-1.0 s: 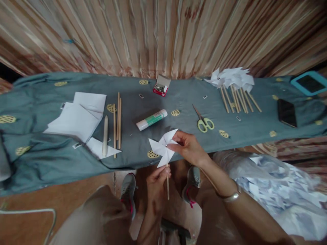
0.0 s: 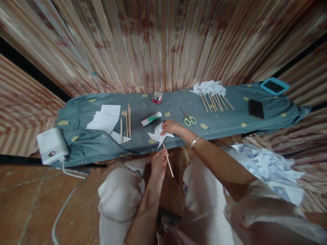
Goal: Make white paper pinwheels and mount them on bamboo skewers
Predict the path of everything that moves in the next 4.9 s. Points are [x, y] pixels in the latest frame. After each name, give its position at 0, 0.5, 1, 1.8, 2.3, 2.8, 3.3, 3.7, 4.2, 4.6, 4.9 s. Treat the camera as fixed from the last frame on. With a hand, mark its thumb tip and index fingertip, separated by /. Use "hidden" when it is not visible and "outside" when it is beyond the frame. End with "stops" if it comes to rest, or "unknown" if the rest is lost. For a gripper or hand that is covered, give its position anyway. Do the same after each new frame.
white paper pinwheel on a bamboo stick: [161, 137] [161, 137] [161, 137] [161, 135] [171, 115] [174, 114] [171, 112] [171, 112] [176, 114] stops
left hand: [168, 150]/[166, 149] [168, 149]/[166, 149] [168, 149]/[166, 149] [167, 147]/[165, 147] [175, 131]/[172, 131] [175, 129]/[173, 130] [173, 126]/[170, 127] [173, 126]/[170, 127] [176, 128]/[172, 129] [175, 127]/[171, 128] [174, 128]/[170, 126]
right hand: [161, 135]/[162, 133] [161, 135]/[162, 133] [160, 135]/[162, 133] [158, 132]/[161, 132] [187, 111]/[178, 118] [184, 114]/[183, 117] [176, 117]/[177, 122] [176, 116]/[175, 124] [187, 109]/[185, 113] [184, 112]/[184, 116] [182, 114]/[182, 118]

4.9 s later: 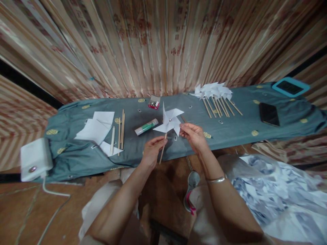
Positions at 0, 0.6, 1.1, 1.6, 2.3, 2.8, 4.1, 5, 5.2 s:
white paper pinwheel on a bamboo stick: [170, 123] [169, 122] [167, 122] [176, 127] [174, 126] [171, 125] [172, 126] [169, 124] [168, 124]
left hand: [170, 141]/[166, 138] [170, 139]/[167, 137] [169, 139]/[166, 138] [175, 145]/[172, 143] [173, 143]/[170, 142] [172, 142]/[169, 141] [172, 144]/[169, 142] [170, 143]/[167, 141] [169, 142]/[166, 140]
right hand: [179, 125]/[179, 129] [173, 130]/[173, 133] [191, 121]/[187, 126] [186, 121]/[184, 124] [181, 124]/[182, 126] [177, 127]/[178, 130] [183, 123]/[183, 125] [177, 126]/[178, 128] [175, 128]/[176, 130]

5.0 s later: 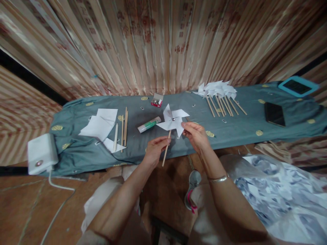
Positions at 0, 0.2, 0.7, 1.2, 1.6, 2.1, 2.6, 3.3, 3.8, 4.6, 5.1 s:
left hand: [173, 140]/[170, 138] [173, 139]/[169, 137] [173, 140]/[169, 137] [171, 139]/[168, 137] [176, 144]/[173, 141] [175, 143]/[173, 141] [174, 143]/[171, 140] [173, 141]/[170, 139] [174, 141]/[171, 138] [175, 137]/[173, 135] [178, 143]/[176, 141]
right hand: [181, 124]/[181, 126] [178, 125]/[179, 127] [176, 126]/[177, 129] [184, 121]/[183, 128] [188, 119]/[185, 124] [185, 121]/[183, 125] [183, 121]/[182, 128] [177, 124]/[177, 131] [173, 126]/[172, 134] [184, 128]/[182, 135] [198, 115]/[195, 119]

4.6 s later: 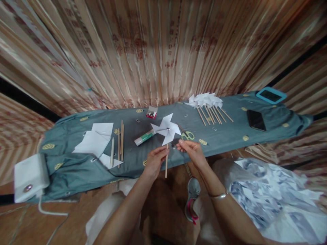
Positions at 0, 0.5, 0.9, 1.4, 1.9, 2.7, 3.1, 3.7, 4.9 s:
white paper pinwheel on a bamboo stick: [168, 131] [173, 136] [175, 138] [174, 137] [173, 134] [176, 135] [174, 134] [170, 133] [169, 133]
left hand: [172, 150]/[169, 147] [175, 155]/[172, 153] [175, 156]/[173, 153] [176, 155]/[173, 152] [175, 153]/[172, 150] [178, 153]/[175, 150] [176, 153]/[174, 150] [172, 152]/[170, 149] [171, 151]/[170, 149]
right hand: [179, 140]/[177, 146] [191, 127]/[189, 130] [186, 127]/[183, 130] [182, 132]/[181, 133] [180, 133]/[180, 136] [181, 136]/[180, 139] [176, 138]/[177, 141] [170, 138]/[172, 141] [169, 139]/[170, 144]

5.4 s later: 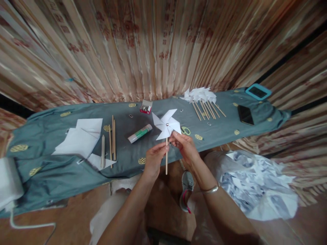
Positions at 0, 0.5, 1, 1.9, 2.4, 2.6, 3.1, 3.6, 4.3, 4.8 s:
white paper pinwheel on a bamboo stick: [167, 127] [172, 129] [171, 131] [168, 136] [166, 136] [166, 135] [168, 134] stops
left hand: [171, 146]/[168, 144] [175, 149]/[171, 146] [174, 152]/[170, 148] [168, 157]/[165, 153] [167, 155]/[164, 152] [168, 155]/[165, 151] [170, 153]/[166, 150] stops
right hand: [173, 133]/[171, 137] [180, 130]/[176, 133] [182, 127]/[178, 130] [174, 129]/[173, 132] [172, 129]/[171, 134] [173, 128]/[171, 133] [177, 126]/[175, 132] [177, 128]/[176, 131] stops

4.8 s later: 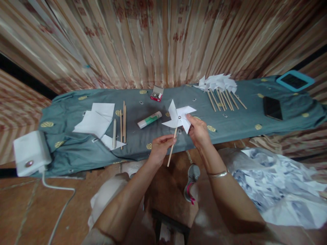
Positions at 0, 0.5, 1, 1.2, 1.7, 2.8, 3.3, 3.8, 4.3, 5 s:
right hand: [186, 114]/[185, 119] [186, 115]/[184, 118] [185, 115]/[184, 118] [184, 115]/[184, 119] [184, 116]/[183, 119] [180, 118]/[180, 124] [177, 120]/[177, 125] [175, 125]/[176, 131] [171, 130]/[173, 135] [173, 134]/[174, 138]

